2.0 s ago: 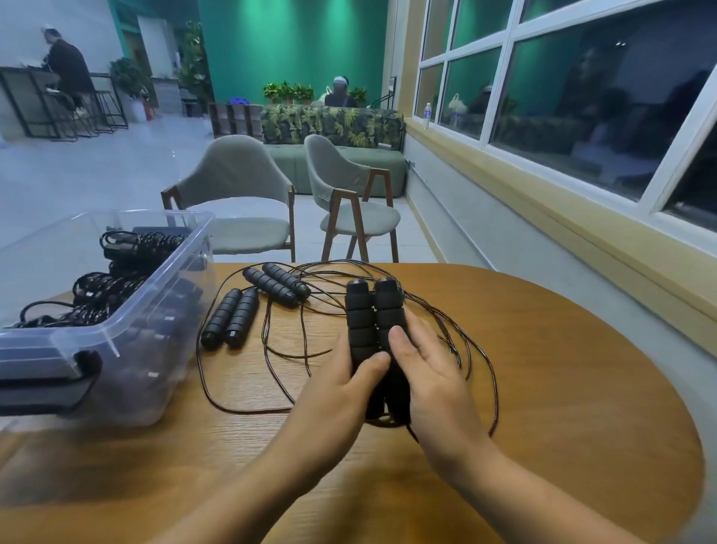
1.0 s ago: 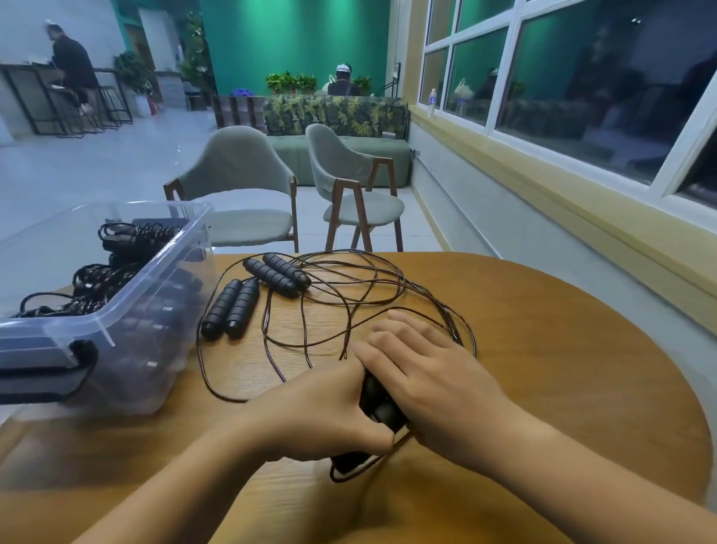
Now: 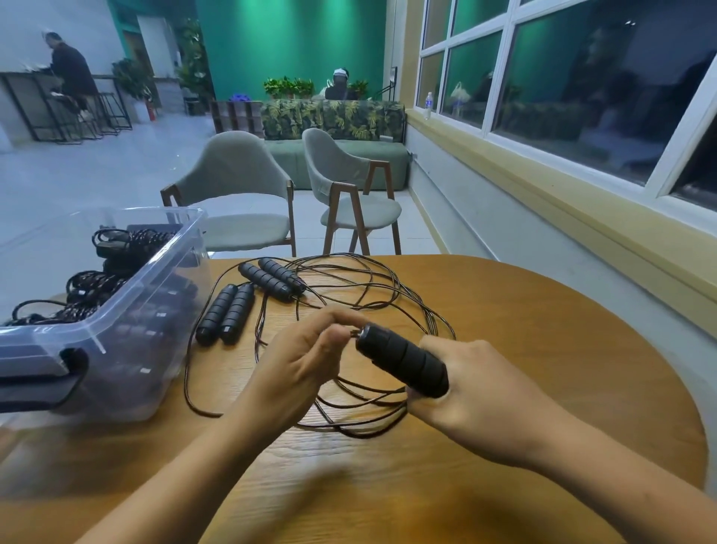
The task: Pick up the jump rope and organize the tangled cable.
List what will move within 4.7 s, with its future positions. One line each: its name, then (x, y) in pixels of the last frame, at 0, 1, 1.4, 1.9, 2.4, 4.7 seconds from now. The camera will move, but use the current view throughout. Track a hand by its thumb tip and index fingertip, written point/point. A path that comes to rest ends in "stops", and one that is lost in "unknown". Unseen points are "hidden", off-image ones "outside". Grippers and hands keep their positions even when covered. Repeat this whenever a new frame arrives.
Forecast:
black jump rope with foam handles: (417, 366) (397, 371) (405, 415) (417, 457) (426, 367) (429, 380)
left hand: (345, 321)/(371, 324) (401, 409)/(385, 412) (422, 434)/(390, 429) (422, 412)/(372, 416) (371, 363)/(376, 372) (389, 348)/(381, 402)
right hand: (407, 400)/(422, 386) (397, 393)/(407, 380) (392, 419)/(402, 408) (422, 474)/(438, 460) (403, 415)/(412, 411) (408, 446)/(390, 445)

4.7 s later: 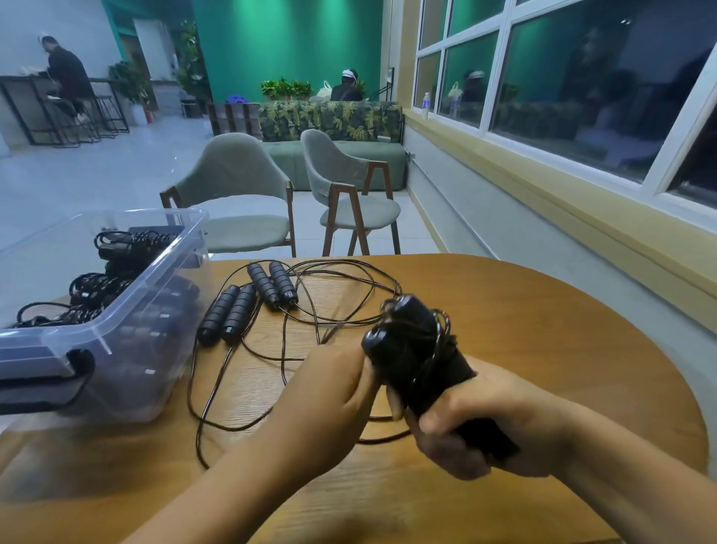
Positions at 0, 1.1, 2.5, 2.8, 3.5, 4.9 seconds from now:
black jump rope with foam handles: (435, 376) (441, 347) hidden hidden (463, 314) hidden
left hand: (395, 345)/(387, 399) (412, 382)/(396, 384) unknown
right hand: (416, 442)/(396, 441) (439, 378)/(444, 375) unknown

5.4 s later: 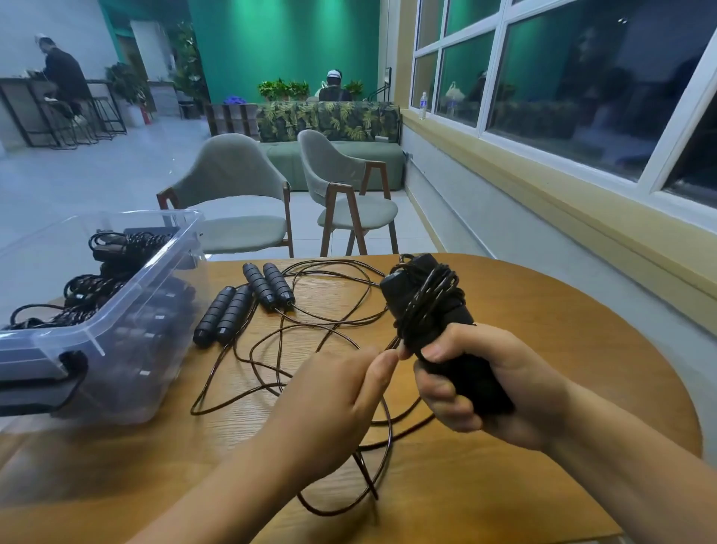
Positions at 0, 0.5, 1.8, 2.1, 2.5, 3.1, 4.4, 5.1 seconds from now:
black jump rope with foam handles: (441, 331) (439, 325) (442, 409) (419, 353) (412, 387) (433, 438) (429, 315) (428, 311)
left hand: (396, 352)/(384, 400) (403, 374)/(376, 403) (415, 422)/(381, 423) (389, 364)/(390, 375) (385, 379)/(382, 378) (403, 401)/(359, 389) (400, 352)/(397, 383) (402, 363)/(382, 380)
right hand: (425, 357)/(403, 354) (419, 357)/(422, 353) (446, 414)/(442, 397) (416, 368)/(422, 336) (424, 385)/(410, 367) (459, 443)/(443, 429) (413, 368)/(415, 356) (424, 344)/(431, 328)

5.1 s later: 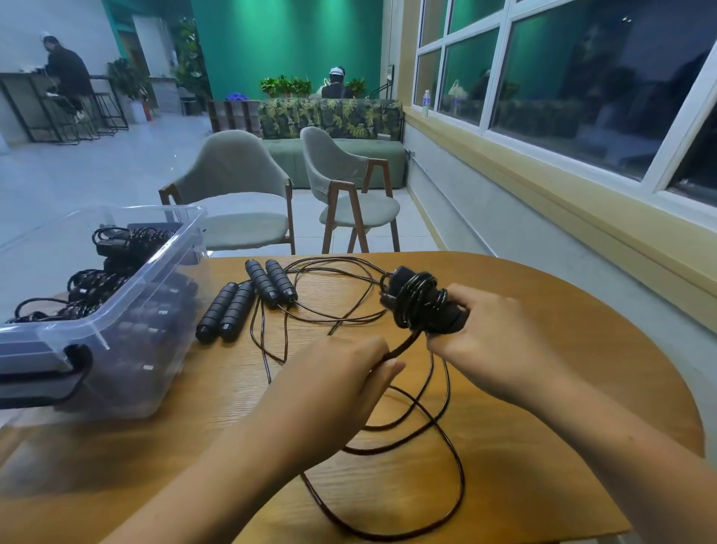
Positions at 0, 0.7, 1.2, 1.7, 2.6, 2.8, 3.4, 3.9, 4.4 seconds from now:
black jump rope with foam handles: (432, 308) (385, 437) (387, 441) (419, 335) (420, 308) (409, 329) (386, 438) (387, 434) (384, 342)
left hand: (407, 360)/(387, 377) (426, 434)/(372, 408) (407, 342)/(366, 386) (374, 329)/(378, 382) (400, 350)/(392, 352) (405, 368)/(393, 368) (421, 423)/(385, 399) (399, 368)/(381, 382) (357, 350)/(370, 367)
right hand: (428, 342)/(435, 326) (412, 437)/(408, 433) (399, 470)/(423, 451) (422, 377)/(404, 378) (415, 340)/(426, 324) (413, 359)/(419, 338) (413, 448)/(409, 437) (409, 453)/(393, 441) (396, 365)/(368, 351)

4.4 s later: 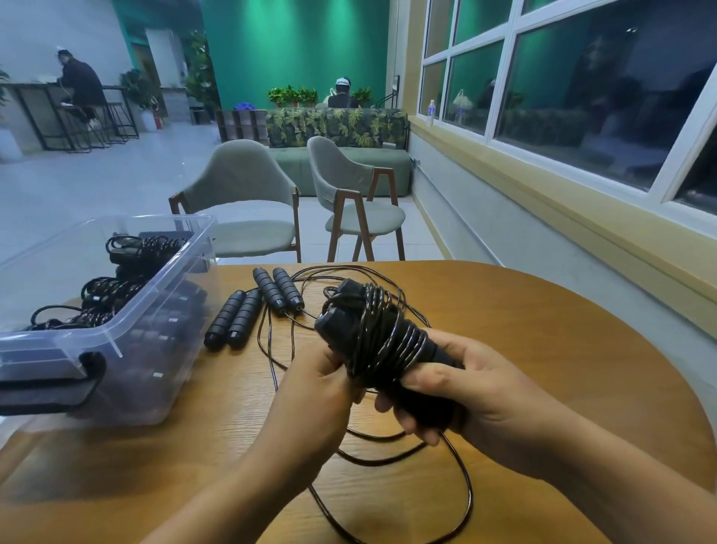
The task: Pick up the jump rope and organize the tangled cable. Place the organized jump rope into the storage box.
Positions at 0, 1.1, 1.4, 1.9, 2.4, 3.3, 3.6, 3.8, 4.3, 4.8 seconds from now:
black jump rope with foam handles: (392, 353) (218, 257) (93, 200) (84, 241) (108, 253) (123, 271) (129, 268) (119, 261) stops
left hand: (366, 360)/(379, 378) (225, 256)/(241, 267) (107, 198)/(139, 223) (78, 216)/(94, 238) (98, 239)/(86, 277) (98, 251)/(134, 208) (141, 236)/(105, 245) (160, 225)/(139, 219) (244, 244)/(237, 236) (264, 305)/(262, 307)
right hand: (405, 377)/(377, 362) (236, 284)/(241, 237) (135, 200)/(130, 204) (88, 224)/(122, 243) (114, 257)/(129, 269) (157, 252)/(157, 254) (158, 227)/(158, 229) (202, 211)/(197, 211) (266, 289)/(283, 281) (257, 300)/(290, 293)

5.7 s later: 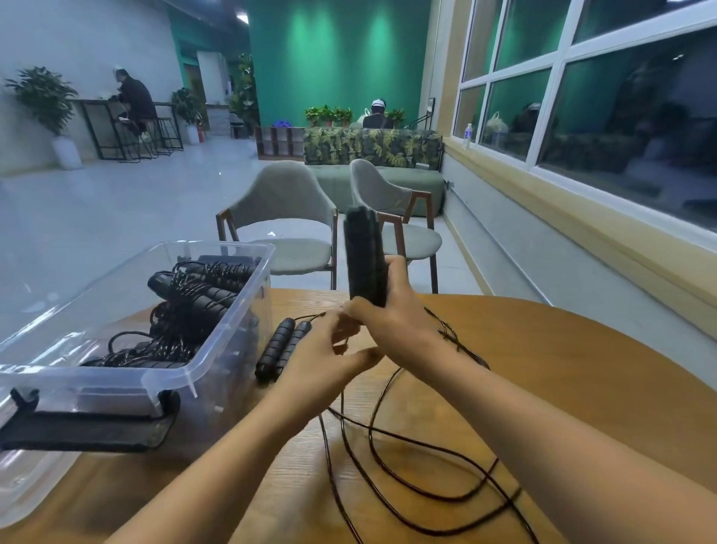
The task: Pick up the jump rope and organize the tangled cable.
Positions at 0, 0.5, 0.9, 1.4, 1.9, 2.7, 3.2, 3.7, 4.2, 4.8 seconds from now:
black jump rope with foam handles: (366, 264) (504, 286) (510, 348) (519, 398) (512, 404) (476, 447) (470, 453) (497, 429) (483, 419) (485, 417)
left hand: (381, 348)/(367, 308) (442, 346)/(438, 351) (438, 383)/(408, 392) (456, 420)/(423, 424) (451, 424)/(427, 432) (444, 383)/(420, 399) (439, 363)/(440, 397) (472, 394)/(428, 360) (467, 395)/(470, 395) (473, 404)/(475, 402)
right hand: (344, 302)/(364, 271) (455, 324)/(436, 287) (530, 310)/(505, 305) (546, 354)/(521, 352) (537, 354)/(504, 365) (454, 489)/(455, 373) (426, 487)/(449, 373) (462, 458)/(466, 379) (450, 456)/(465, 374) (446, 447)/(468, 366)

